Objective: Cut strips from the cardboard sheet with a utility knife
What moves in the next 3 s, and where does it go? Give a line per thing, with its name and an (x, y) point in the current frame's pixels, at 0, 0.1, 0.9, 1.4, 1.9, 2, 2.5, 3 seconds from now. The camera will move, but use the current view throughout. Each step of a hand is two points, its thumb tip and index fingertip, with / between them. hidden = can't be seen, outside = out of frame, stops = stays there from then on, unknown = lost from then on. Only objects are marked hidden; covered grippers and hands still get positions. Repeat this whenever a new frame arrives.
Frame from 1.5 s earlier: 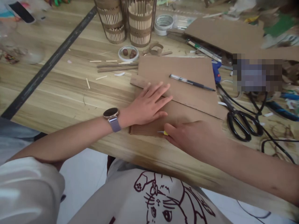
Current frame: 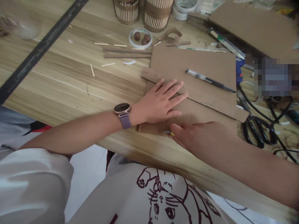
yellow and black utility knife: hidden (171, 133) (179, 137) (192, 139) (214, 140) (208, 134) (179, 134) (173, 134)
left hand: (179, 112)/(186, 95) (179, 112)/(186, 95) (177, 115)/(190, 105) stops

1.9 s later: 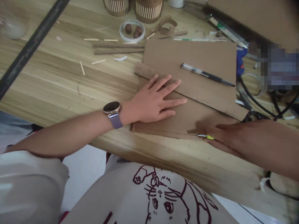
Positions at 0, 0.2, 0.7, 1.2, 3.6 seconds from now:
yellow and black utility knife: (211, 138) (204, 132) (174, 131) (168, 132) (159, 130)
right hand: (213, 136)/(206, 136) (197, 134)/(197, 132) (179, 131)/(183, 136) (191, 132)/(175, 133) (178, 130)/(170, 133)

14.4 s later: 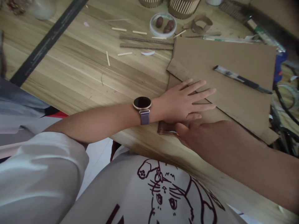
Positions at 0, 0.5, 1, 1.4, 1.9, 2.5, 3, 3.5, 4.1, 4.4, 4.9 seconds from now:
large brown cardboard sheet: (218, 92) (225, 98) (230, 102) (229, 102) (230, 97) (221, 97) (205, 94) (211, 88) (213, 86) (213, 85) (213, 88)
yellow and black utility knife: (178, 134) (294, 95) outside outside outside outside (269, 83) (228, 101) (185, 120) (181, 118) (193, 125)
left hand: (199, 115)/(213, 107) (198, 107)/(206, 96) (168, 122)/(163, 108) (178, 114)/(162, 102) (168, 118)/(162, 99) (163, 117)/(157, 99) (164, 118)/(157, 98) (150, 120)/(150, 109) (152, 126)/(153, 116) (153, 127)/(154, 115) (148, 125)/(152, 114)
right hand: (203, 134)/(190, 136) (266, 103)/(247, 96) (293, 136)/(279, 138) (281, 155)/(268, 154) (287, 163)/(268, 161) (276, 162)/(249, 162) (238, 94)/(238, 83) unknown

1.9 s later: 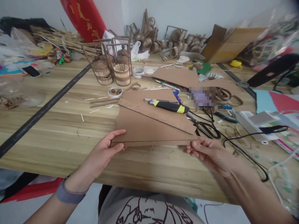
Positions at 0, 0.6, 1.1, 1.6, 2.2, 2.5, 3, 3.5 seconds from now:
large brown cardboard sheet: (154, 118) (152, 119) (150, 119) (149, 116) (146, 115) (144, 115) (148, 115) (149, 116)
yellow and black utility knife: (169, 106) (169, 106) (162, 108) (149, 121) (132, 139) (131, 139) (139, 140) (147, 142)
left hand: (125, 142)/(124, 131) (124, 143)/(122, 132) (124, 143)/(122, 131) (117, 149)/(117, 141) (120, 153)/(121, 145) (121, 153)/(121, 144) (119, 155)/(120, 144) (126, 154)/(126, 143)
right hand: (189, 142)/(191, 146) (188, 144)/(189, 153) (164, 114)/(164, 108) unknown

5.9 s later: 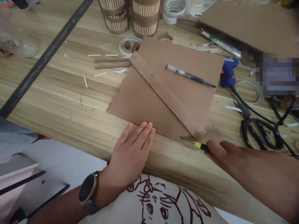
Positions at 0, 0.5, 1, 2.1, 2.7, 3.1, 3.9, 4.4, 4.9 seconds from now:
large brown cardboard sheet: (166, 89) (166, 92) (166, 89) (168, 90) (167, 92) (164, 94) (169, 97) (178, 99) (178, 103)
yellow and black utility knife: hidden hidden (163, 127) hidden hidden hidden (232, 109) stops
left hand: (148, 142)/(154, 130) (151, 143)/(155, 130) (139, 140)/(136, 124) (137, 134)/(135, 117) (136, 135)/(135, 117) (136, 135)/(133, 117) (122, 107)/(118, 94) (124, 118)/(123, 100) (121, 117)/(120, 104)

